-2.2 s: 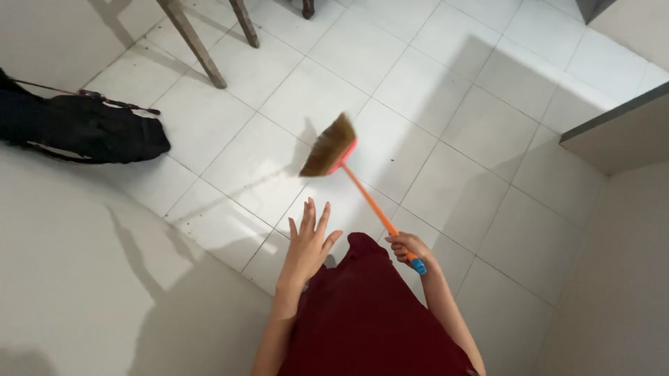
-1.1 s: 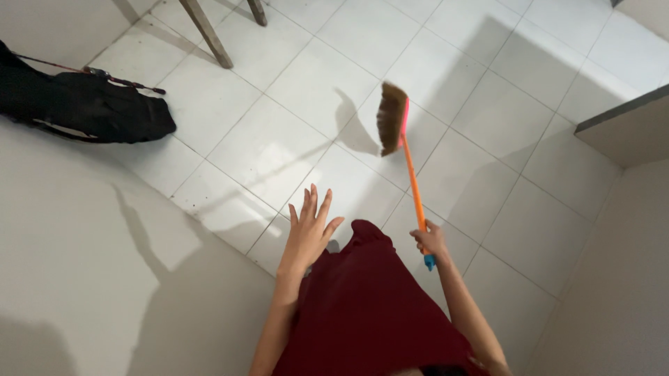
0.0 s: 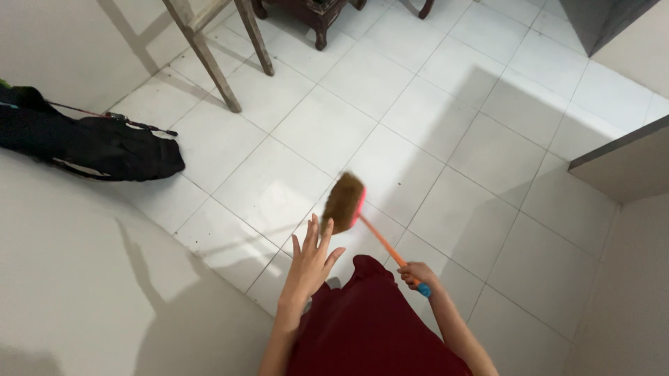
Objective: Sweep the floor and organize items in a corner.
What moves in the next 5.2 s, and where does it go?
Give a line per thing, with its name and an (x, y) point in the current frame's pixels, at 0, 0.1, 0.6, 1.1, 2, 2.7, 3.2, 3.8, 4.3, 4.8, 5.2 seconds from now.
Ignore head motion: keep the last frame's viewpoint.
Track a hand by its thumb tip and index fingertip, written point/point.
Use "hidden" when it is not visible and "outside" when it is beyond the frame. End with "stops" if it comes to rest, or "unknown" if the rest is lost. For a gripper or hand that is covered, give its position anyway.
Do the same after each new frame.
broom with orange handle: (364, 220) (378, 211) (359, 191) (320, 238) (400, 192) (301, 240) (380, 221) (341, 211) (258, 268) (309, 234) (312, 192)
left hand: (343, 251)/(330, 220) (343, 251)/(332, 223) (340, 253)/(330, 226) (341, 253)/(332, 227) (351, 254)/(336, 219) (347, 256)/(333, 222) (341, 253)/(326, 220) (343, 252)/(322, 220) (290, 272)/(255, 257) (331, 286)/(302, 264) (323, 281)/(298, 261)
right hand: (396, 267)/(397, 268) (395, 268)/(396, 265) (389, 256)/(394, 254) (361, 267)/(365, 269) (404, 252)/(412, 253) (373, 269)/(373, 271) (412, 252)/(418, 255) (394, 260)/(399, 261) (336, 293)/(327, 285) (381, 257)/(378, 255) (364, 247)/(362, 233)

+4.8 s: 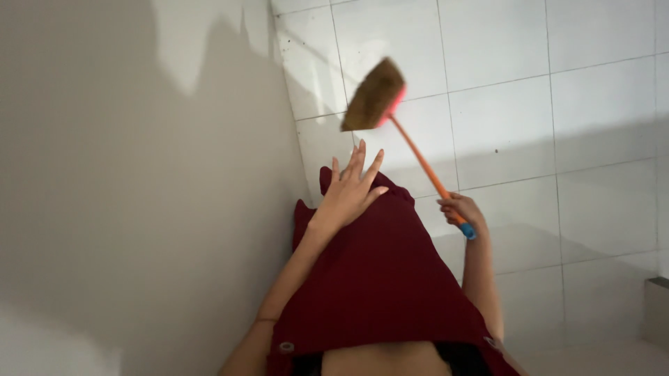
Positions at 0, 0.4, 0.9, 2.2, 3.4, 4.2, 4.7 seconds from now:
broom with orange handle: (397, 125) (438, 89) (319, 84) (435, 1) (427, 31) (448, 19) (427, 44)
left hand: (386, 191)/(380, 152) (383, 182)/(378, 146) (373, 161)/(358, 124) (402, 87)/(379, 47) (393, 101)/(368, 62) (434, 89)/(423, 46) (456, 73)/(451, 26)
right hand: (436, 200)/(435, 195) (431, 180)/(440, 166) (372, 144)/(370, 137) (491, 97)/(490, 83) (449, 80)/(449, 85) (458, 110)/(457, 111) (460, 108)/(461, 111)

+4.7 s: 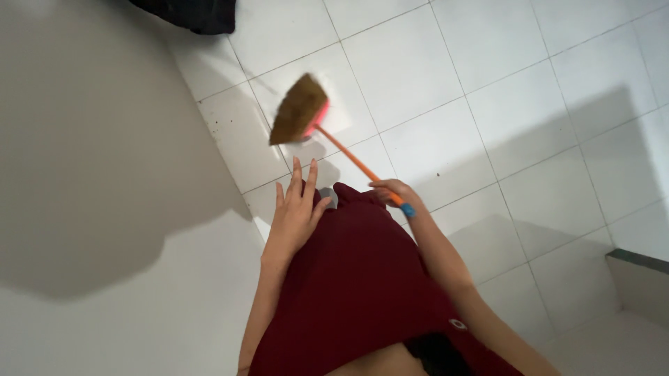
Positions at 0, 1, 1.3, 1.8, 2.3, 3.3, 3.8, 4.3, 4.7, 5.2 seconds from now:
broom with orange handle: (325, 134) (384, 80) (322, 107) (426, 169) (464, 194) (427, 208) (494, 126) (360, 130) (358, 145) (488, 141)
left hand: (331, 199)/(313, 162) (353, 196)/(352, 156) (341, 185)/(343, 143) (345, 190)/(354, 150) (370, 214)/(390, 180) (396, 214)/(421, 184) (409, 200)/(426, 162) (410, 204)/(425, 166) (404, 204)/(414, 165) (411, 211)/(423, 174)
right hand: (371, 183)/(372, 185) (397, 205)/(407, 192) (367, 186)/(361, 187) (417, 235)/(418, 239) (415, 265)/(414, 270) (394, 283)/(405, 274) (439, 200)/(440, 204) (393, 213)/(398, 197) (411, 226)/(416, 221) (491, 233)/(493, 231)

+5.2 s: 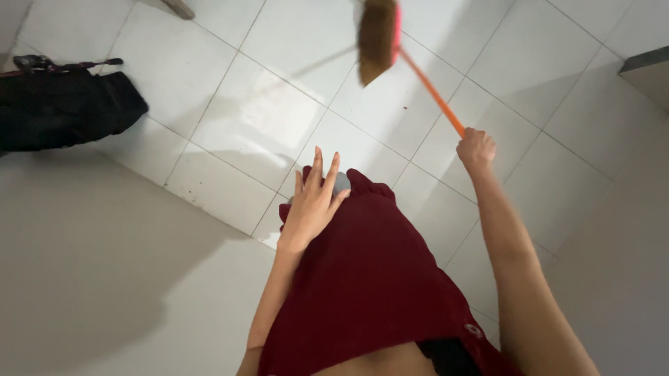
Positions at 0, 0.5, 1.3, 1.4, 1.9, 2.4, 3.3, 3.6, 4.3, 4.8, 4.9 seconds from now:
broom with orange handle: (408, 60) (328, 64) (285, 76) (308, 61) (289, 7) (189, 98) (355, 20) (268, 21) (254, 80) (350, 18) (341, 5)
left hand: (349, 192)/(337, 154) (342, 190)/(325, 155) (264, 129)/(244, 96) (257, 123)/(238, 87) (218, 112)/(190, 74) (217, 100)/(197, 61) (258, 111)/(247, 72) (246, 108)/(233, 70) (225, 102)/(209, 64) (216, 109)/(199, 74) (213, 112)/(197, 75)
right hand: (464, 143)/(465, 140) (413, 158)/(416, 155) (375, 134)/(381, 124) (382, 130)/(391, 125) (350, 111)/(356, 113) (266, 125)/(271, 123) (381, 104)/(385, 114) (340, 115)/(347, 122) (330, 130)/(333, 133) (358, 116)/(364, 113) (353, 112)/(359, 106)

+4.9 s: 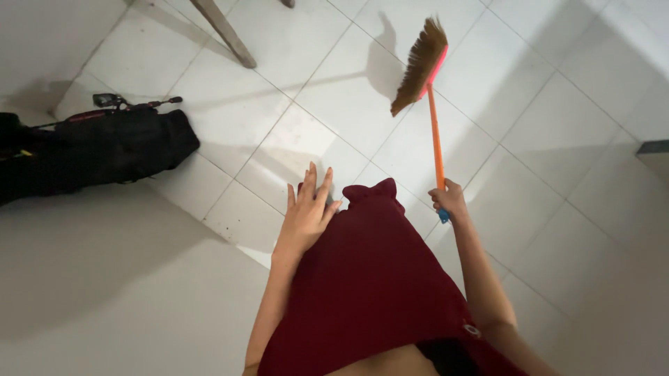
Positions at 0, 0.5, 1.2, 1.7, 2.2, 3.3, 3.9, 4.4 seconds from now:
broom with orange handle: (432, 98) (327, 132) (367, 126) (447, 107) (392, 154) (401, 136) (435, 166) (472, 136)
left hand: (340, 203)/(329, 169) (326, 203)/(311, 171) (334, 204)/(322, 172) (372, 204)/(364, 171) (409, 215)/(408, 180) (414, 221)/(417, 186) (417, 218)/(417, 182) (403, 211)/(397, 173)
right hand: (431, 191)/(435, 185) (387, 195)/(389, 194) (414, 189)/(421, 190) (441, 195)/(444, 192) (436, 229)/(440, 229) (438, 224)/(436, 220) (455, 239)/(456, 238) (471, 224)/(470, 221)

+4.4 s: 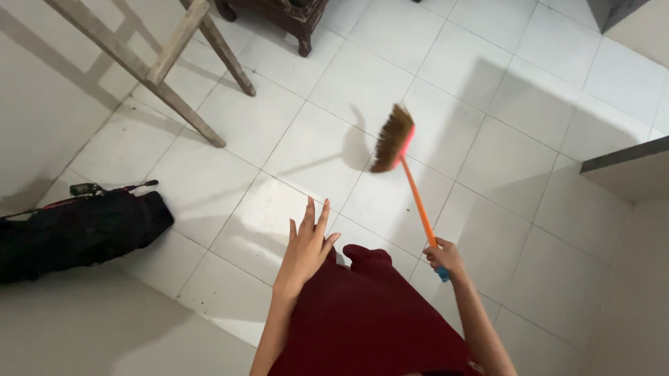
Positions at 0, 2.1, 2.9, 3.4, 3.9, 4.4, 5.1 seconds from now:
broom with orange handle: (407, 169) (344, 191) (321, 177) (370, 185) (405, 148) (296, 198) (369, 173)
right hand: (425, 249)/(426, 247) (396, 247)/(399, 247) (395, 249)/(392, 242) (405, 253)/(407, 242) (434, 248)/(441, 232) (366, 246)/(364, 243) (392, 244)/(392, 235)

